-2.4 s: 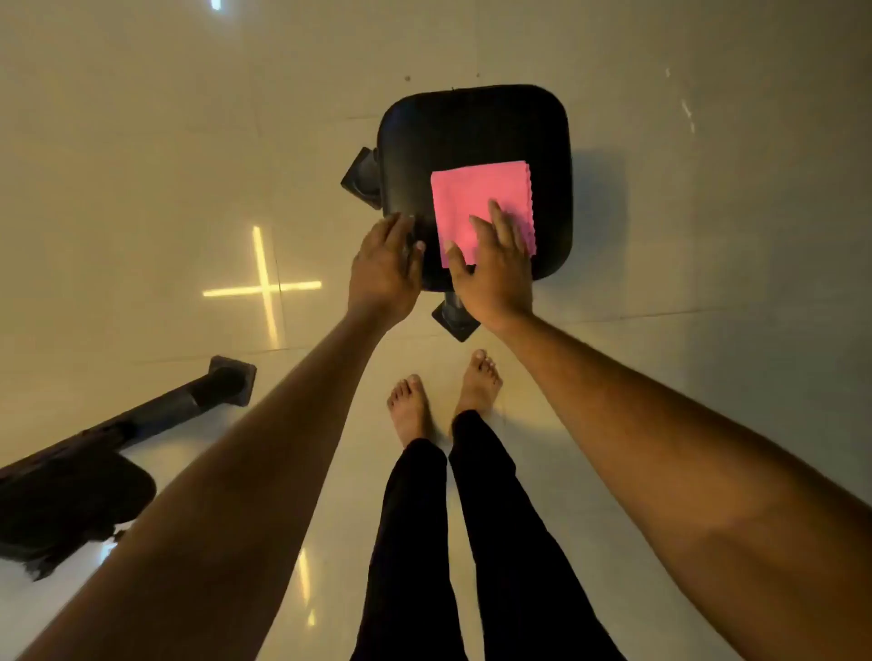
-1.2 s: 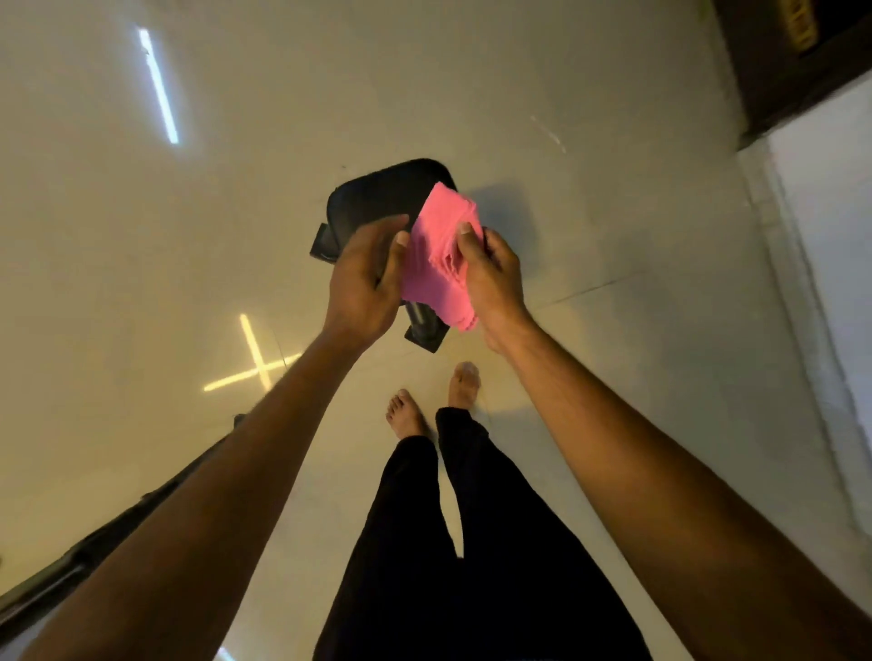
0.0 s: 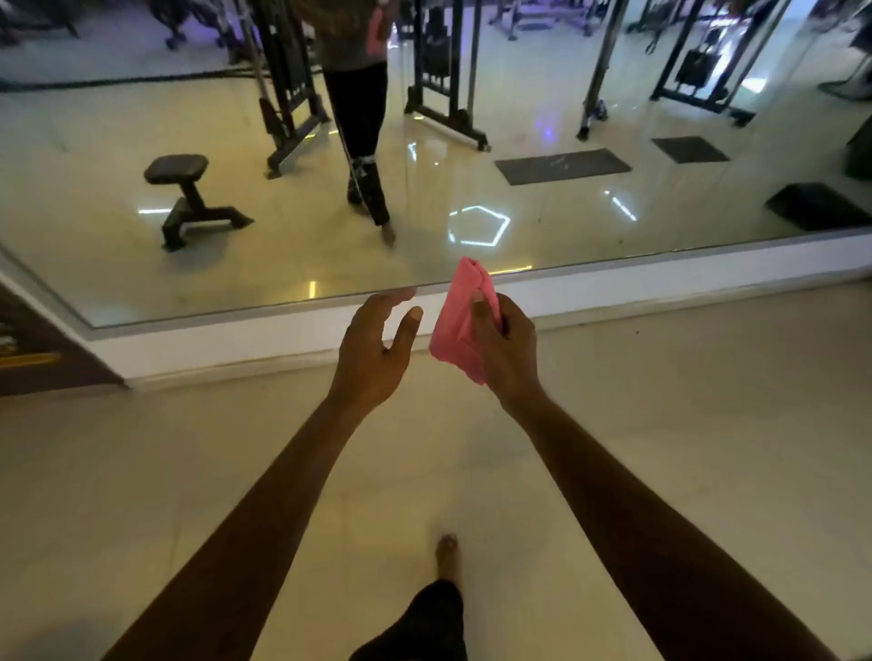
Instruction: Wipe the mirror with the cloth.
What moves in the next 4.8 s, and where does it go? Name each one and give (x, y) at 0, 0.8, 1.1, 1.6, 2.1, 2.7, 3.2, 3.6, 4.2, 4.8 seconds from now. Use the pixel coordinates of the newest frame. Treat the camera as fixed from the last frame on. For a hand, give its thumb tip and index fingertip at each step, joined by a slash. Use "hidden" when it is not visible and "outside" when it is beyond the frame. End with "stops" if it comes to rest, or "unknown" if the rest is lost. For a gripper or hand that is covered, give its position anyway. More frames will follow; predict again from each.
pink cloth: (465, 319) (830, 5) outside outside outside outside outside outside outside outside
left hand: (416, 310)/(414, 293) outside outside outside outside outside outside outside outside outside
right hand: (477, 295)/(470, 324) outside outside outside outside outside outside outside outside outside

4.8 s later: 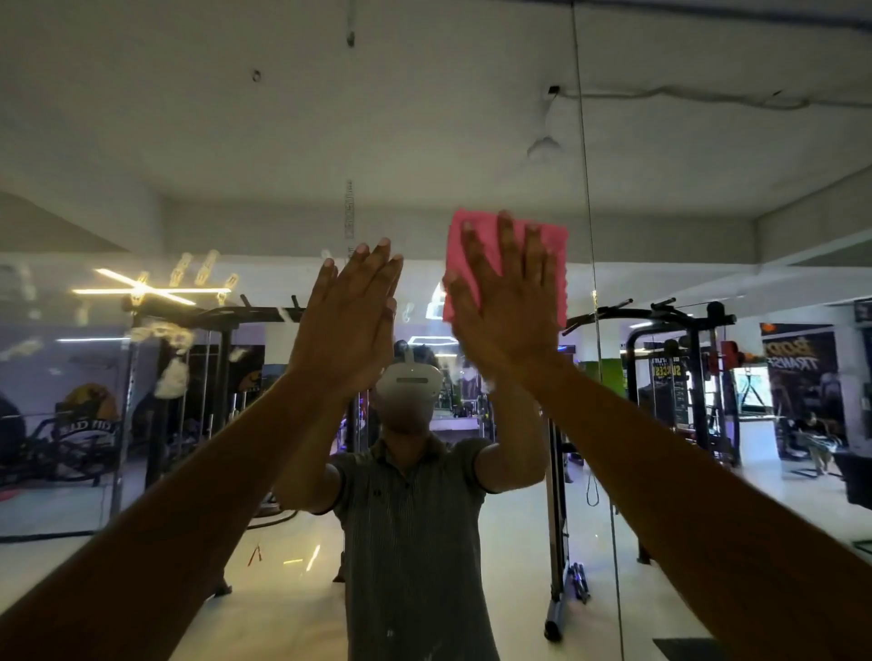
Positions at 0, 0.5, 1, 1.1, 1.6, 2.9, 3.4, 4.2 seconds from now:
pink cloth: (505, 270) (483, 336) (519, 322) (504, 302) (539, 375) (530, 232) (470, 323) (514, 364)
left hand: (391, 297)/(397, 250) (389, 298)/(389, 248) (394, 296)/(391, 248) (395, 297)/(391, 249) (448, 320)/(441, 274) (405, 272)/(409, 231) (393, 282)/(395, 238) (426, 289)/(429, 246)
right hand: (452, 275)/(475, 220) (445, 347)/(453, 288) (481, 322)/(498, 271) (457, 300)/(479, 250) (506, 384)/(514, 329) (491, 225)/(502, 178) (427, 326)/(433, 270) (477, 376)/(480, 319)

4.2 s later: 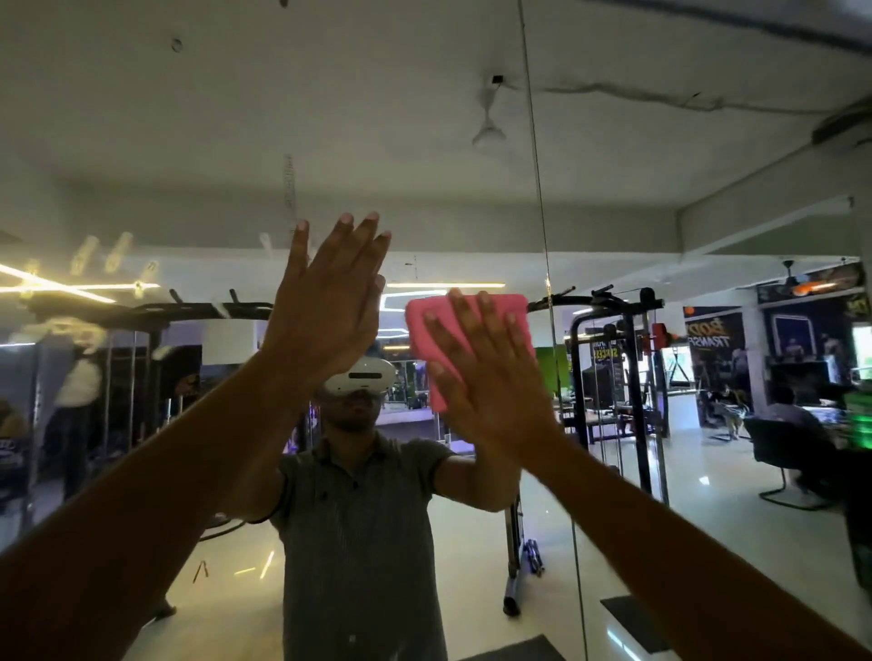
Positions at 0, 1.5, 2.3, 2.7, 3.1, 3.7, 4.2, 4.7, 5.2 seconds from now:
pink cloth: (473, 350) (348, 308) (330, 332) (346, 320) (359, 259) (313, 280) (286, 266) (249, 297) (276, 258)
left hand: (379, 274)/(380, 228) (236, 295)/(233, 233) (217, 306)/(219, 250) (216, 303)/(217, 247) (219, 306)/(221, 250) (197, 294)/(184, 235) (165, 297)/(163, 236) (153, 302)/(148, 242) (149, 301)/(141, 236)
right hand: (436, 364)/(436, 305) (293, 307)/(315, 251) (285, 344)/(295, 280) (302, 326)/(320, 264) (312, 253)/(342, 200) (260, 292)/(272, 227) (238, 274)/(251, 211) (190, 312)/(208, 244) (214, 264)/(244, 201)

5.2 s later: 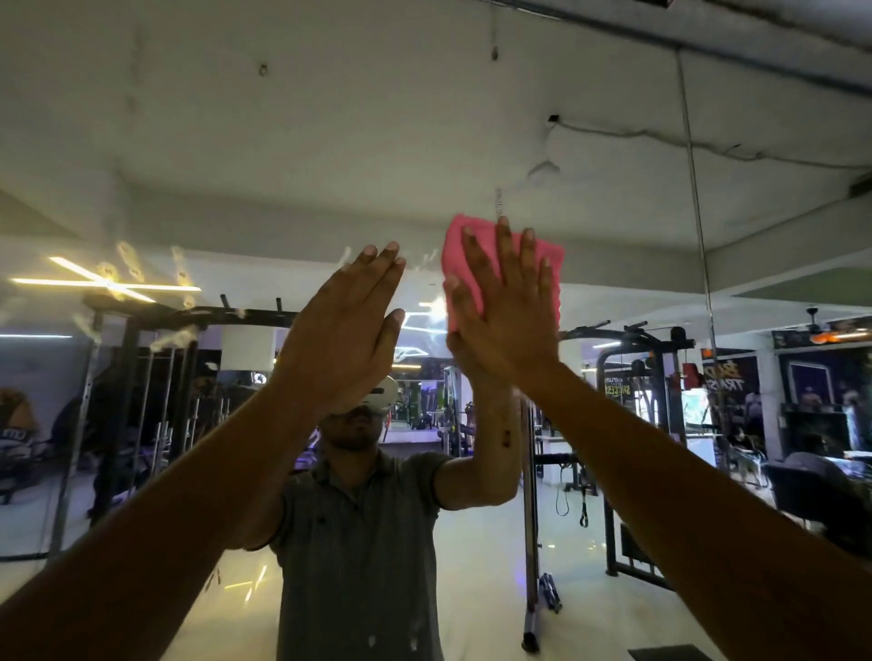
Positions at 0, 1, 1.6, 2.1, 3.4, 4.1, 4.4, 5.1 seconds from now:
pink cloth: (501, 278) (475, 299) (577, 296) (576, 391) (602, 364) (531, 304) (558, 330) (508, 366)
left hand: (397, 309)/(393, 252) (404, 306)/(395, 259) (441, 323)/(434, 269) (476, 328)/(472, 277) (484, 332)/(480, 281) (430, 316)/(425, 261) (424, 320)/(424, 269) (413, 317)/(404, 266)
right hand: (453, 280)/(473, 226) (424, 306)/(440, 245) (533, 287)/(560, 238) (531, 406)/(538, 343) (568, 376)/(568, 320) (482, 302)/(502, 246) (520, 324)/(535, 277) (467, 378)/(474, 317)

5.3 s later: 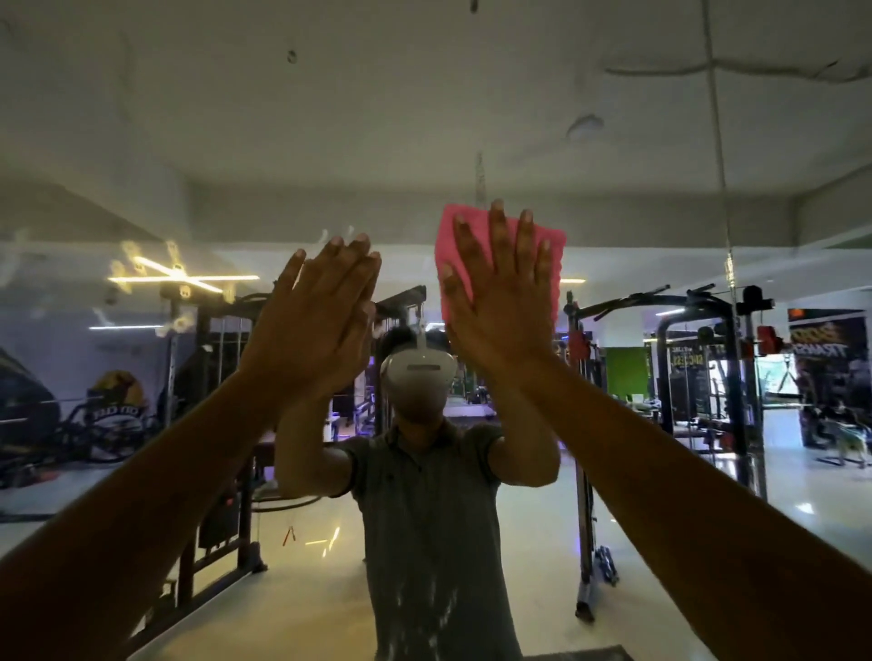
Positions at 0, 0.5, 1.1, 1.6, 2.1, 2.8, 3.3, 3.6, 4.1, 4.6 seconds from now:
pink cloth: (500, 271) (418, 261) (364, 346) (396, 296) (373, 254) (367, 279) (323, 249) (367, 243) (383, 232) (388, 348)
left hand: (369, 300)/(368, 249) (292, 281)/(286, 228) (251, 299)/(260, 246) (250, 303)/(259, 250) (231, 301)/(239, 250) (207, 301)/(218, 251) (212, 300)/(219, 249) (210, 302)/(219, 251) (227, 299)/(231, 249) (290, 329)/(289, 274)
right hand: (449, 264)/(472, 210) (361, 251)/(386, 199) (318, 357)/(333, 294) (353, 296)/(372, 237) (316, 245)/(346, 187) (318, 282)/(345, 224) (260, 249)/(287, 189) (320, 240)/(350, 185) (326, 217)/(367, 162) (339, 354)/(350, 290)

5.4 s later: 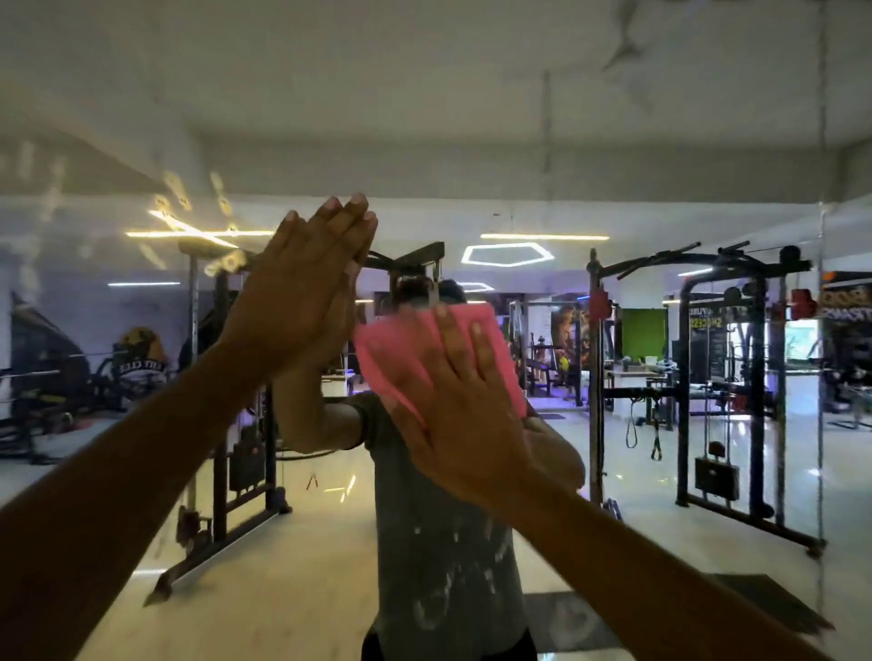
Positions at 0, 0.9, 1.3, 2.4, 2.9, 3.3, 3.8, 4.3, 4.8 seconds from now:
pink cloth: (440, 369) (496, 313) (512, 308) (426, 229) (324, 295) (267, 275) (297, 277) (272, 199) (215, 203)
left hand: (356, 263)/(367, 206) (354, 290)/(351, 230) (362, 264)/(361, 206) (306, 260)/(303, 203) (219, 254)/(212, 193) (170, 251)/(165, 190) (134, 255)/(130, 196) (88, 236)/(92, 179) (110, 244)/(98, 180)
right hand: (394, 392)/(389, 330) (457, 317)/(478, 255) (475, 315)/(482, 253) (368, 229)/(385, 158) (284, 303)/(286, 231) (218, 280)/(229, 206) (255, 289)/(262, 218) (214, 195)/(243, 130) (152, 198)/(190, 134)

